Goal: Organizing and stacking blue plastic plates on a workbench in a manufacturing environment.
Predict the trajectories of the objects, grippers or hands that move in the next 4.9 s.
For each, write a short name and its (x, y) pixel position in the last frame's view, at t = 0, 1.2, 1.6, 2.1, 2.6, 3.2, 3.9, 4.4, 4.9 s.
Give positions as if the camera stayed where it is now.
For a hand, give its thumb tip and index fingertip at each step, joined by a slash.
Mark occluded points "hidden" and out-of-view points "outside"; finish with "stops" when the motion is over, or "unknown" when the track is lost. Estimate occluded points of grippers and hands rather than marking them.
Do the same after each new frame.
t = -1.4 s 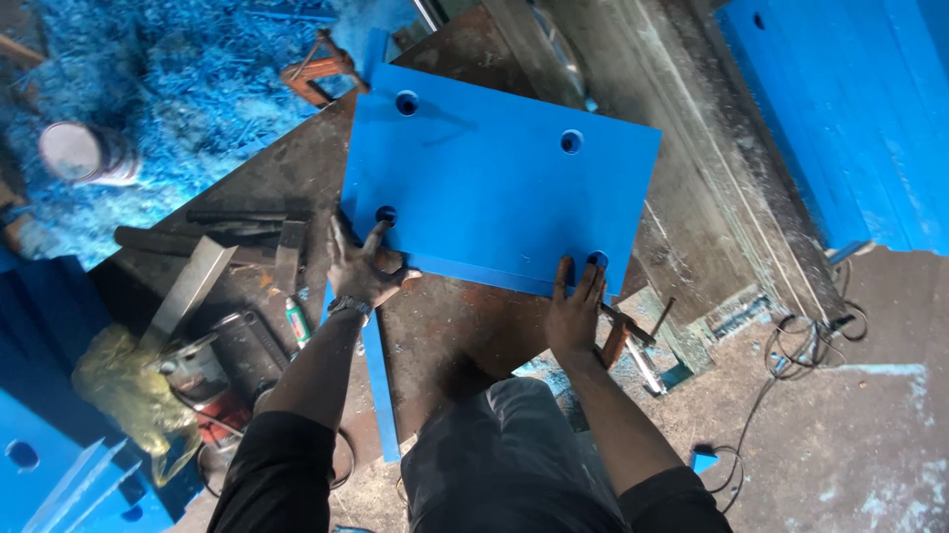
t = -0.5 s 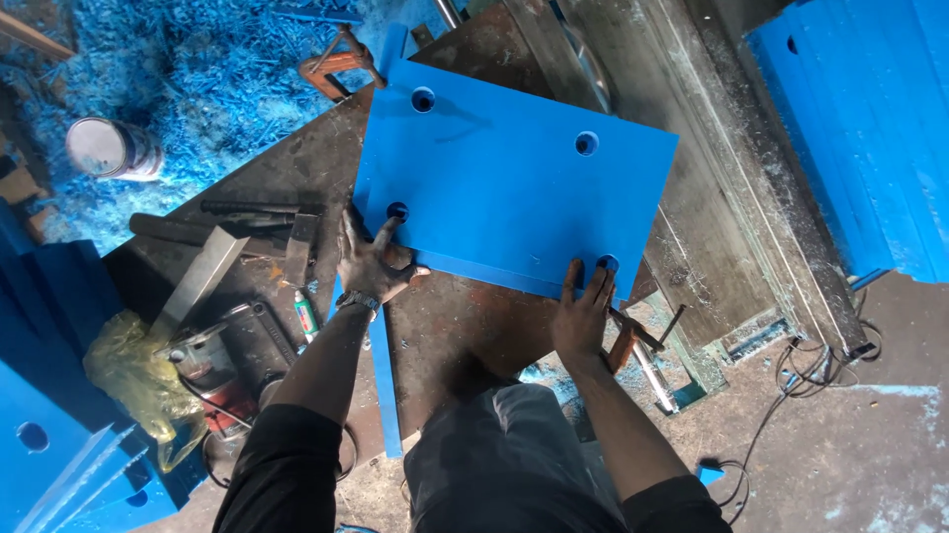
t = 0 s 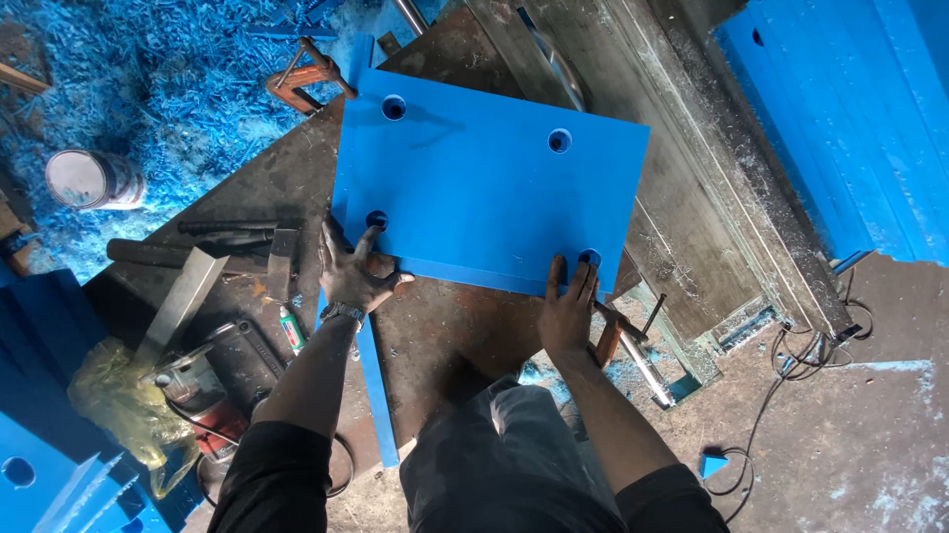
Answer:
blue plastic plate with four holes: (492, 181) (477, 184) (477, 184) (470, 185) (471, 183) (468, 178) (465, 172) (460, 168) (446, 171)
rusty metal sliding saw table: (300, 329) (296, 344) (300, 345) (291, 348) (292, 345) (291, 337) (288, 337) (287, 339) (287, 351)
left hand: (411, 278)/(375, 236) (401, 280)/(369, 237) (404, 281)/(369, 248) (382, 275)/(364, 252) (396, 281)/(364, 238) (374, 268)/(360, 247) (395, 279)/(356, 233) (384, 271)/(357, 227) (391, 281)/(350, 237)
right hand: (540, 292)/(558, 258) (530, 297)/(552, 255) (538, 287)/(550, 252) (545, 287)/(545, 252) (544, 284)/(545, 249) (544, 282)/(545, 244) (542, 276)/(543, 237) (534, 272)/(541, 232) (522, 269)/(533, 226)

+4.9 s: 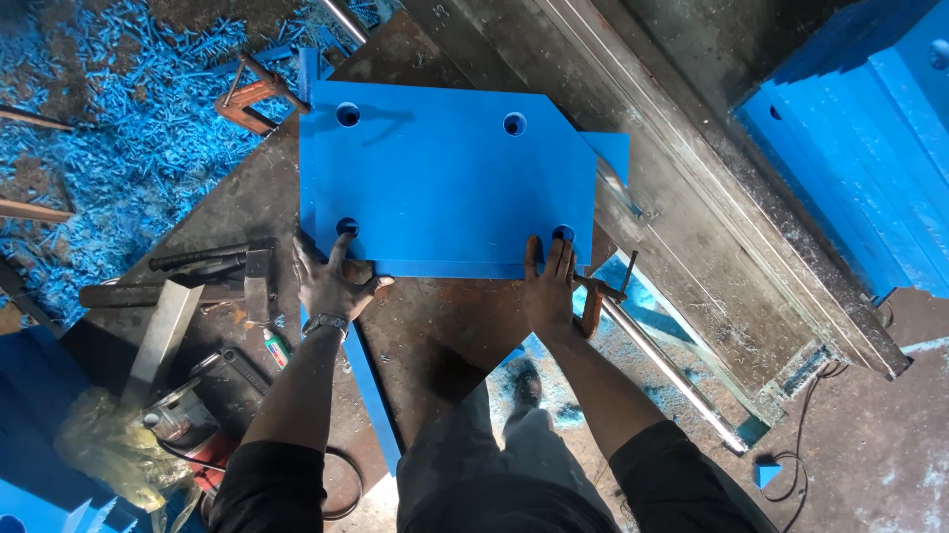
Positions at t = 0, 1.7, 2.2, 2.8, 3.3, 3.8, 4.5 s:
blue plastic plate with four holes: (452, 176) (364, 125) (365, 140) (374, 137) (373, 131) (373, 123) (367, 115)
long blue plastic strip: (369, 394) (324, 341) (727, 409) (734, 261) (737, 258) (739, 253) (743, 232)
small blue triangular offcut: (611, 151) (611, 151) (611, 151) (611, 151) (611, 151) (627, 220) (632, 205)
rusty metal sliding saw table: (282, 348) (135, 364) stops
left hand: (387, 282)/(350, 233) (323, 251)/(274, 208) (320, 264)/(271, 213) (316, 253)/(271, 197) (318, 250)/(271, 193) (315, 247)/(270, 191) (312, 239)/(261, 184)
right hand: (515, 280)/(531, 239) (395, 389)/(406, 354) (776, 450)/(776, 460) (728, 250)/(729, 234) (730, 249)/(741, 231) (728, 248)/(742, 225) (731, 229)/(757, 208)

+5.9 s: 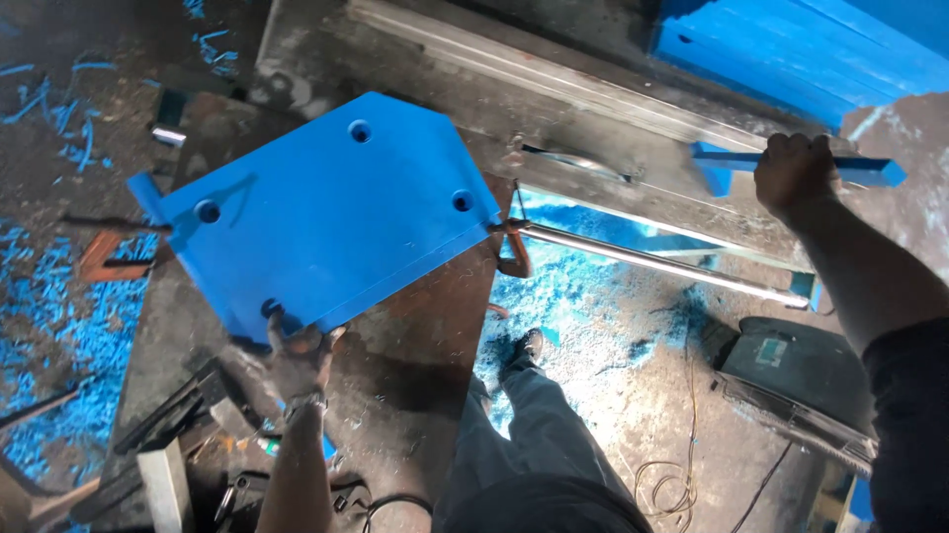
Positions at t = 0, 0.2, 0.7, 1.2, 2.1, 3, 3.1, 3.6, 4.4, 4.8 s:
blue plastic plate with four holes: (329, 212) (326, 204) (345, 173) (273, 66) stops
long blue plastic strip: (793, 164) (806, 193) (751, 283) (853, 404) outside outside outside outside outside outside
small blue triangular offcut: (713, 169) (773, 188) (842, 236) outside hidden hidden hidden hidden hidden hidden
left hand: (328, 345)/(272, 313) (326, 344)/(269, 312) (332, 288)/(266, 245) (330, 381)/(305, 350) outside/(932, 510) outside outside outside outside outside
right hand: (767, 158)/(781, 158) (788, 182)/(798, 181) (747, 300)/(765, 299) (838, 404)/(835, 418) outside/(942, 508) outside outside outside (875, 117)/(871, 104) (860, 123)/(867, 92)

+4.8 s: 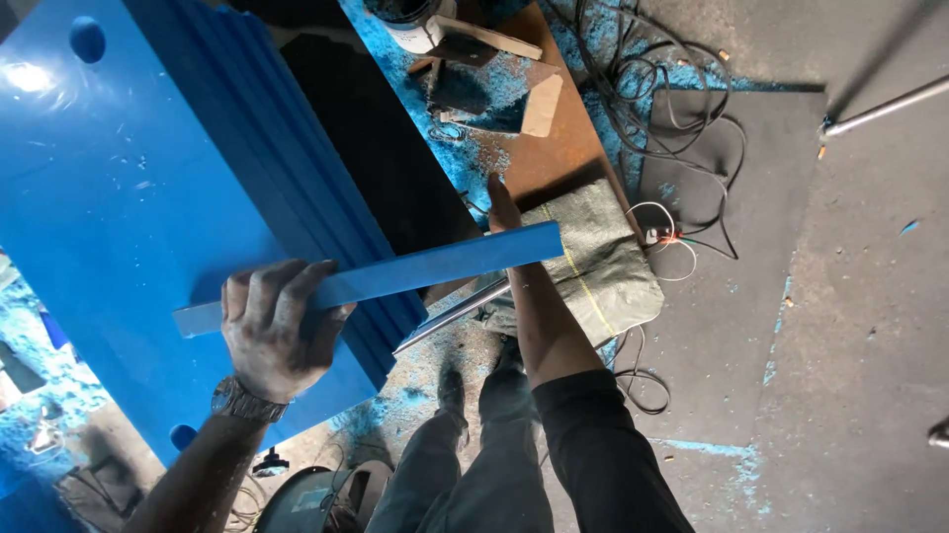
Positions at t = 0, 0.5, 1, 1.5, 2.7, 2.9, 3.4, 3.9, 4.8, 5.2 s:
long blue plastic strip: (371, 280) (376, 251) (287, 378) outside (1, 526) outside outside outside outside outside
left hand: (352, 303)/(332, 262) (329, 263)/(310, 237) (279, 415)/(240, 391) outside outside/(5, 523) outside outside outside outside outside/(13, 498)
right hand: (490, 207)/(487, 171) (588, 259)/(570, 251) (514, 394)/(517, 391) outside outside outside outside outside (5, 453)/(45, 449) (23, 410)/(62, 414)

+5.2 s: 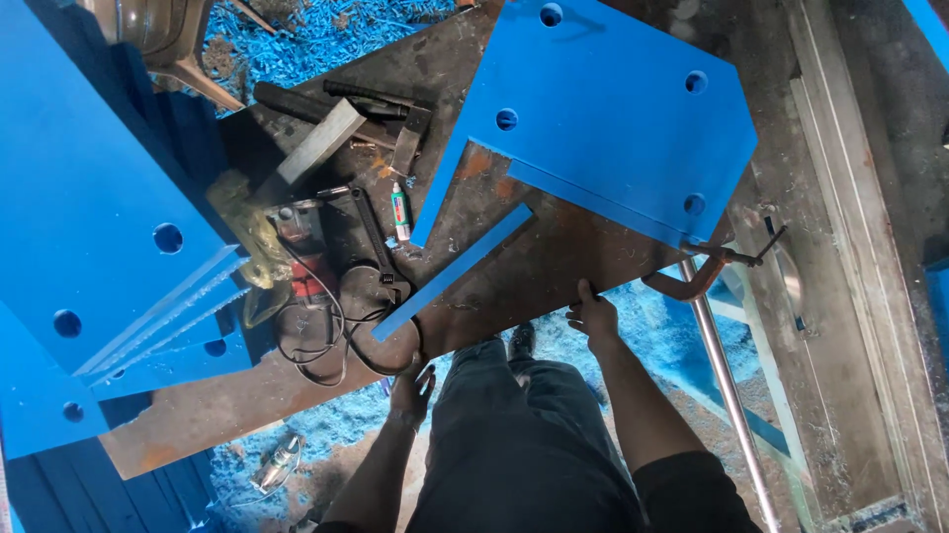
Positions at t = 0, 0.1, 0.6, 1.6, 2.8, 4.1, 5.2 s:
blue plastic plate with four holes: (605, 110) (607, 111) (613, 110) (650, 117) (728, 209) (840, 285) (840, 285)
rusty metal sliding saw table: (400, 244) (403, 243) (405, 234) (420, 229) (494, 294) (489, 337) (541, 337)
left hand: (419, 355)/(418, 357) (417, 351)/(418, 352) (414, 341)/(416, 345) (401, 336)/(406, 343) (446, 389)/(449, 387) (437, 438)/(441, 444) (473, 451)/(472, 444)
right hand: (583, 281)/(580, 299) (584, 278)/(582, 294) (583, 282)/(580, 290) (574, 284)/(570, 294) (633, 357)/(621, 358) (856, 501)/(881, 471) (879, 465)/(889, 481)

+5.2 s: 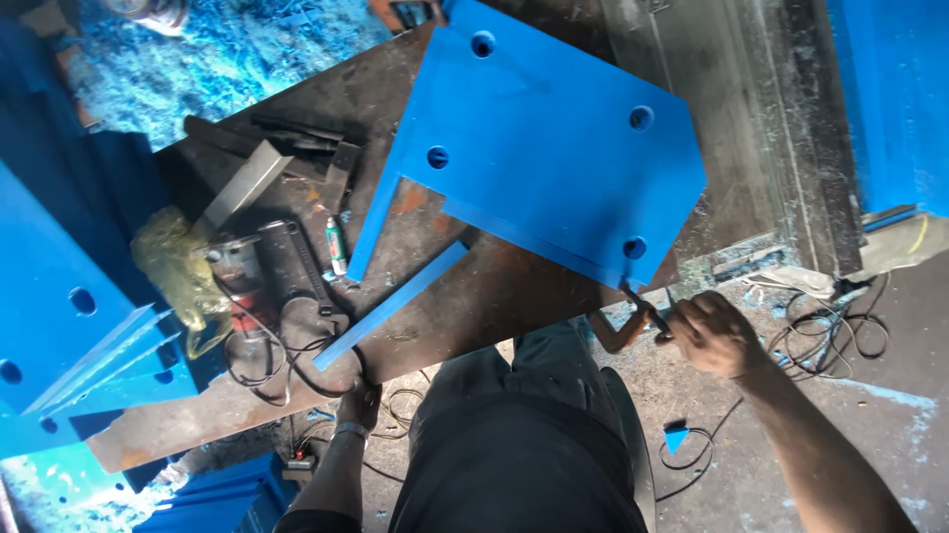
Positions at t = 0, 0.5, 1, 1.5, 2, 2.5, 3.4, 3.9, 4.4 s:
blue plastic plate with four holes: (552, 142) (552, 142) (569, 152) (579, 142) (593, 110) (692, 49) outside outside outside
left hand: (360, 378)/(362, 373) (402, 357)/(405, 359) (458, 174)/(447, 137) (463, 158)/(443, 132) (478, 113)/(453, 77) (496, 82)/outside (439, 409)/(478, 372) outside outside
right hand: (667, 307)/(677, 320) (681, 310)/(693, 286) (679, 159)/(712, 141) (670, 164)/(709, 158) (694, 190)/(693, 221) (836, 171)/(806, 188) outside outside outside

